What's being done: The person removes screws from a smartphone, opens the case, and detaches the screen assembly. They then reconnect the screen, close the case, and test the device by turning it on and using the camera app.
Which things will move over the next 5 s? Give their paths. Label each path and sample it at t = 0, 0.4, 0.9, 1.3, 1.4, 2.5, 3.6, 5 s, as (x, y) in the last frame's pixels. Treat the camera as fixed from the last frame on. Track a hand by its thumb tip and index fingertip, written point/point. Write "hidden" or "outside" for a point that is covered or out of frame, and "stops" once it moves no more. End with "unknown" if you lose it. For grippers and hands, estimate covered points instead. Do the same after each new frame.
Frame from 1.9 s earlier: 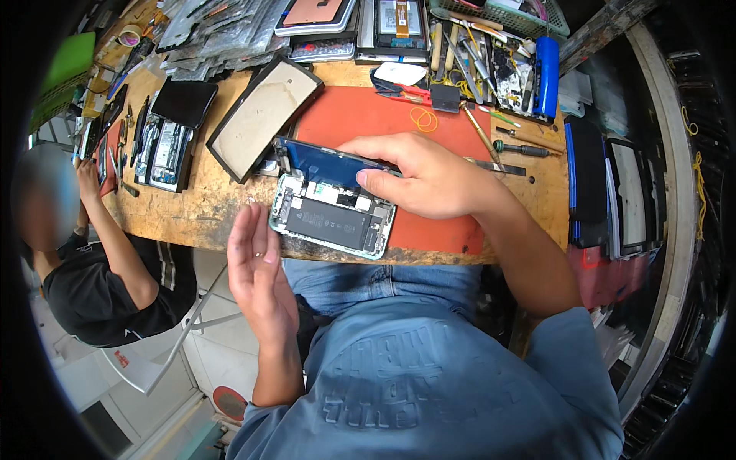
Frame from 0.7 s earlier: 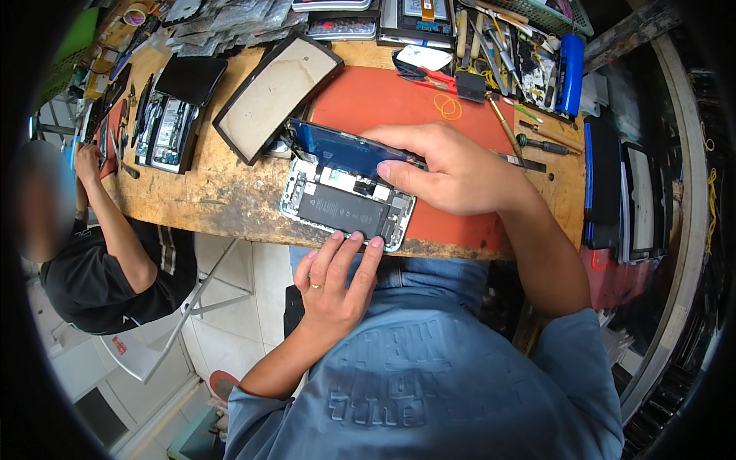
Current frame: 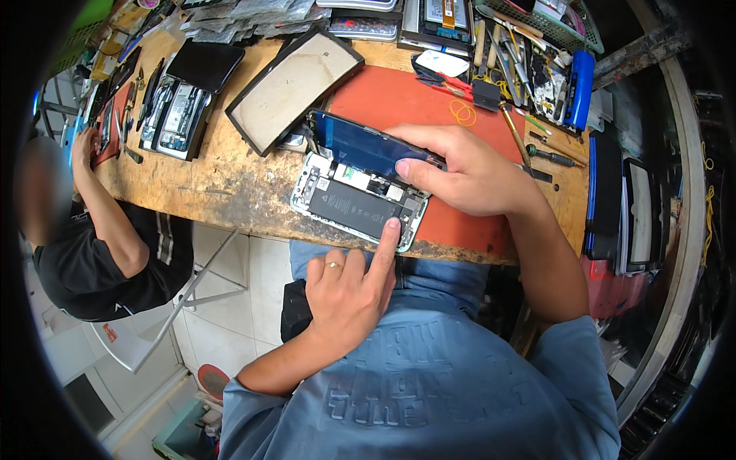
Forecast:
left hand: (379, 268)/(391, 222) (391, 265)/(389, 202) (377, 262)/(364, 201) (382, 270)/(376, 212) (378, 277)/(375, 221) (377, 271)/(382, 229) (374, 274)/(386, 224) (393, 283)/(394, 234)
right hand: (399, 172)/(375, 149) (400, 171)/(375, 147) (399, 167)/(372, 153) (399, 167)/(372, 151) (399, 167)/(372, 154) (395, 137)/(385, 161) (396, 138)/(383, 159) (391, 140)/(379, 161)

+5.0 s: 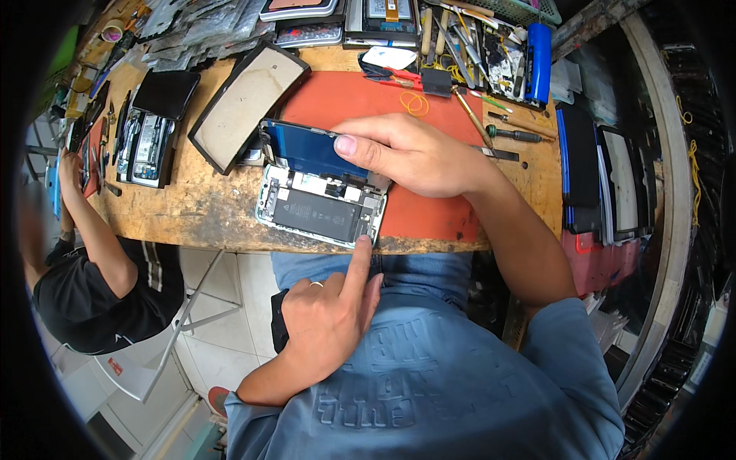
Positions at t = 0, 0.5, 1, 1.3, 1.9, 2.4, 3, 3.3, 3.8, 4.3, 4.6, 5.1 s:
left hand: (369, 282)/(361, 234) (381, 271)/(374, 221) (382, 271)/(374, 218) (388, 270)/(377, 221) (393, 295)/(376, 244) (386, 294)/(363, 249) (384, 289)/(364, 246) (389, 289)/(367, 246) (368, 265)/(347, 229) (357, 232)/(318, 187) (354, 233)/(321, 188) (262, 221)/(248, 208)
right hand: (336, 143)/(333, 164) (335, 146)/(329, 164) (337, 143)/(335, 163) (336, 162)/(331, 163) (338, 171)/(327, 162) (338, 173)/(324, 161) (343, 174)/(325, 159) (347, 172)/(329, 154) (356, 167)/(333, 149) (359, 171)/(330, 147) (361, 172)/(331, 145) (363, 151)/(345, 124)

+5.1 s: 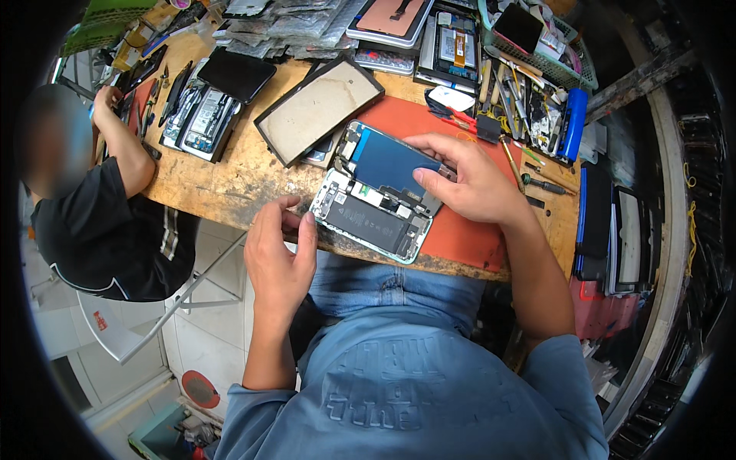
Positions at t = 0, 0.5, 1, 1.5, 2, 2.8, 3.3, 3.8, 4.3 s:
left hand: (309, 218)/(298, 203) (331, 227)/(302, 187) (322, 213)/(302, 172) (327, 210)/(318, 174) (328, 214)/(314, 169) (372, 196)/(334, 131) (365, 198)/(340, 138) (344, 180)/(347, 149) (338, 178)/(351, 162)
right hand: (418, 176)/(405, 149) (416, 172)/(407, 142) (413, 177)/(400, 158) (403, 258)/(373, 189) (394, 259)/(365, 175) (417, 169)/(386, 161) (414, 177)/(386, 164) (411, 186)/(383, 165) (410, 193)/(381, 165)

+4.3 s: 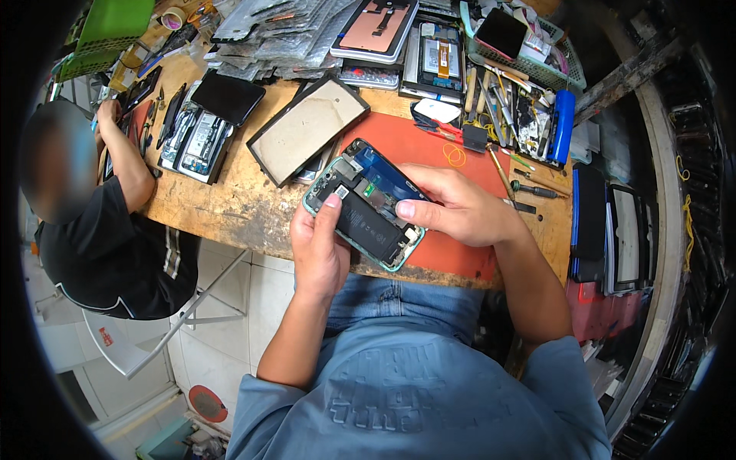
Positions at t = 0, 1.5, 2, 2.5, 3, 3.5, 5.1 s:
smartphone with mint-green frame: (367, 209) (379, 217) (379, 216) (365, 214) (365, 215) (364, 178) (393, 100)
left hand: (328, 196)/(341, 180) (318, 191)/(345, 178) (319, 189)/(349, 176) (345, 223)/(336, 163) (328, 236)/(333, 161) (325, 133)/(355, 102) (344, 33)/(418, 35)
right hand: (396, 208)/(369, 182) (411, 201)/(376, 194) (413, 200)/(375, 195) (396, 244)/(371, 177) (395, 277)/(374, 166) (387, 216)/(388, 128) (399, 143)/(387, 85)

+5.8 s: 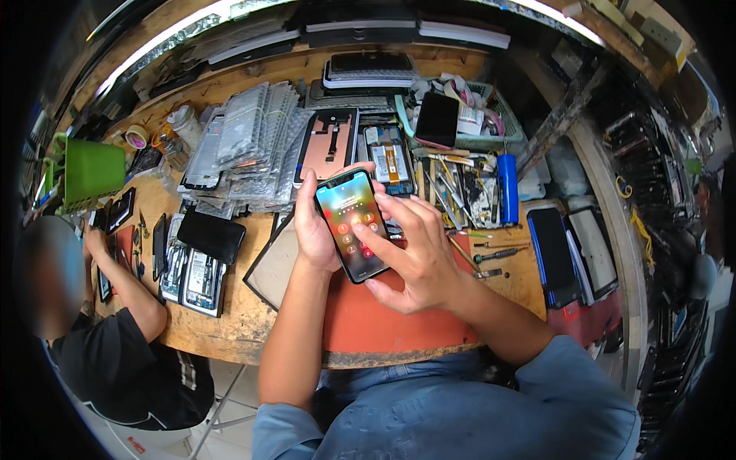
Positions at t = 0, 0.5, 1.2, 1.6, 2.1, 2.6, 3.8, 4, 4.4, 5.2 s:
smartphone with mint-green frame: (354, 225) (355, 230) (330, 218) (342, 194) (345, 199) (336, 195) (357, 201) stops
left hand: (301, 169)/(369, 164) (301, 171)/(367, 167) (272, 167)/(333, 151) (286, 171)/(353, 154) (298, 174)/(360, 165) (284, 173)/(340, 154) (308, 175)/(367, 161) (310, 178)/(380, 170) (312, 177)/(375, 166) (308, 176)/(371, 164)
right hand: (373, 281)/(362, 230) (372, 280)/(364, 227) (368, 270)/(373, 205) (371, 250)/(395, 189) (396, 225)/(406, 223) (394, 259)/(380, 240) (389, 256)/(390, 237) (396, 241)/(396, 189) (391, 250)/(385, 206) (393, 254)/(384, 219)

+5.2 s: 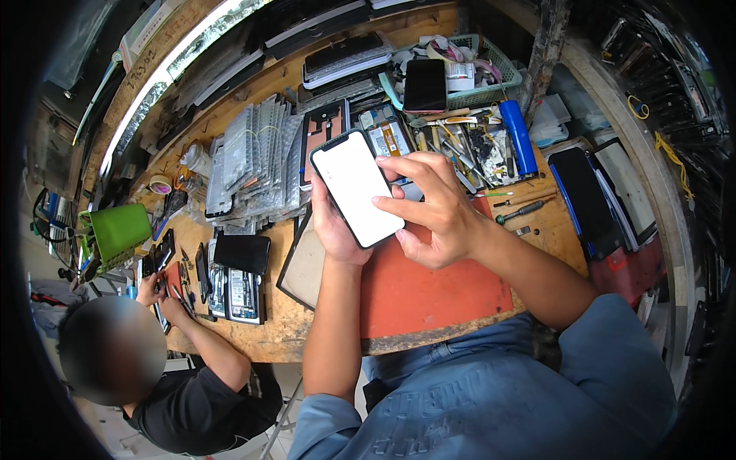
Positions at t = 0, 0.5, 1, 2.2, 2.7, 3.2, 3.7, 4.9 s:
smartphone with mint-green frame: (358, 189) (376, 192) (358, 188) (349, 187) stops
left hand: (306, 178)/(363, 150) (325, 176)/(380, 150) (307, 176)/(363, 149) (298, 176)/(360, 152) (295, 177)/(359, 153) (291, 178)/(346, 147) stops
right hand: (404, 233)/(383, 201) (401, 225)/(382, 183) (407, 227)/(392, 200) (408, 234)/(388, 209) (410, 232)/(390, 208) (413, 226)/(395, 199) (402, 207)/(425, 220) (397, 204)/(406, 205)

